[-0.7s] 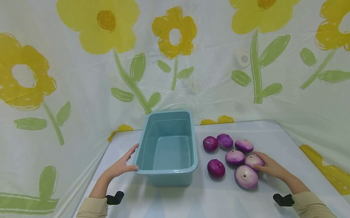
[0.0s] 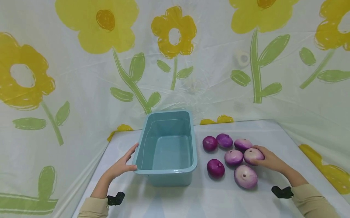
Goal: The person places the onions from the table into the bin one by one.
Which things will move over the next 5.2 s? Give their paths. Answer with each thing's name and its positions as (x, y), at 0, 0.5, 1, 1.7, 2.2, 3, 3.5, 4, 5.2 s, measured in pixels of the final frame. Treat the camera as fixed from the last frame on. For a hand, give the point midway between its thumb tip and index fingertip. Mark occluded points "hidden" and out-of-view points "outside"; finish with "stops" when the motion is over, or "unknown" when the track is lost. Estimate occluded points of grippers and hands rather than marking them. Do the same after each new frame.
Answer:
pale purple onion: (254, 156) (248, 137) (229, 118) (195, 114) (175, 122) (160, 166) stops
right hand: (252, 154) (247, 135) (227, 116) (193, 111) (172, 119) (179, 119) (211, 122) (232, 135) (244, 174)

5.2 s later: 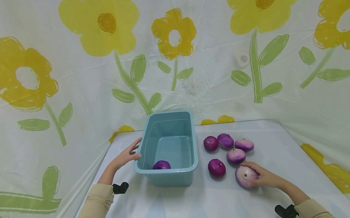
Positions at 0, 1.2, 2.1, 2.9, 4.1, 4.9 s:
large pale purple onion: (247, 176) (244, 163) (229, 135) (198, 116) (166, 137) (177, 138)
right hand: (245, 174) (243, 161) (227, 132) (196, 114) (164, 127) (184, 117)

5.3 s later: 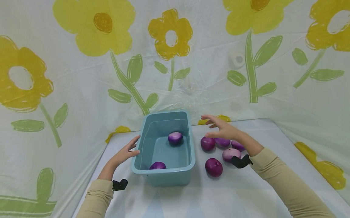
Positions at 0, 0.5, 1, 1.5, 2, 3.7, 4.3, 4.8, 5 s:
dark red onion: (214, 167) (214, 167) (213, 167) (213, 169) (214, 165) (202, 126) (182, 122) (167, 129) (164, 131)
right hand: (202, 126) (212, 148) (209, 165) (210, 170) (211, 165) (198, 126) (178, 121) (163, 128) (160, 131)

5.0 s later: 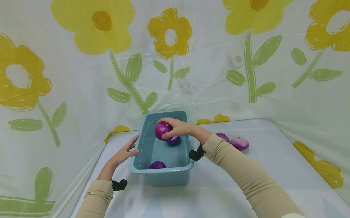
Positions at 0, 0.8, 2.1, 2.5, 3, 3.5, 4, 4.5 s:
dark red onion: (164, 131) (178, 145) stops
pale purple onion: (230, 155) (230, 155) (230, 155) (229, 155) (229, 155) (230, 146) (230, 135) (223, 123)
right hand: (159, 131) (169, 121) (225, 141) (227, 150) (227, 154) (228, 146) (229, 134) (221, 122)

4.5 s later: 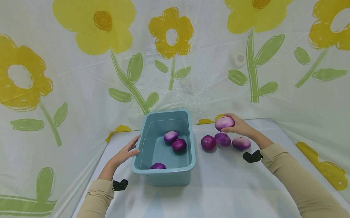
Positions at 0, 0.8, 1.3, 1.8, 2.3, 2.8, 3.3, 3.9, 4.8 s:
pale purple onion: (224, 124) (200, 112) (183, 116) (172, 126) (175, 166) stops
right hand: (223, 122) (198, 111) (181, 115) (169, 123) (177, 119) (206, 115) (232, 124) (241, 138) (236, 146)

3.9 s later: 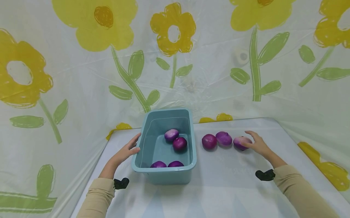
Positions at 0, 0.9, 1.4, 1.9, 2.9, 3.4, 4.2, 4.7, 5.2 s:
flat pale purple onion: (242, 143) (239, 145) (240, 143) (241, 137) (224, 114) (206, 109) (178, 114) (171, 126) (160, 145)
right hand: (243, 138) (237, 146) (239, 143) (239, 136) (222, 114) (204, 109) (175, 114) (168, 119) (180, 113)

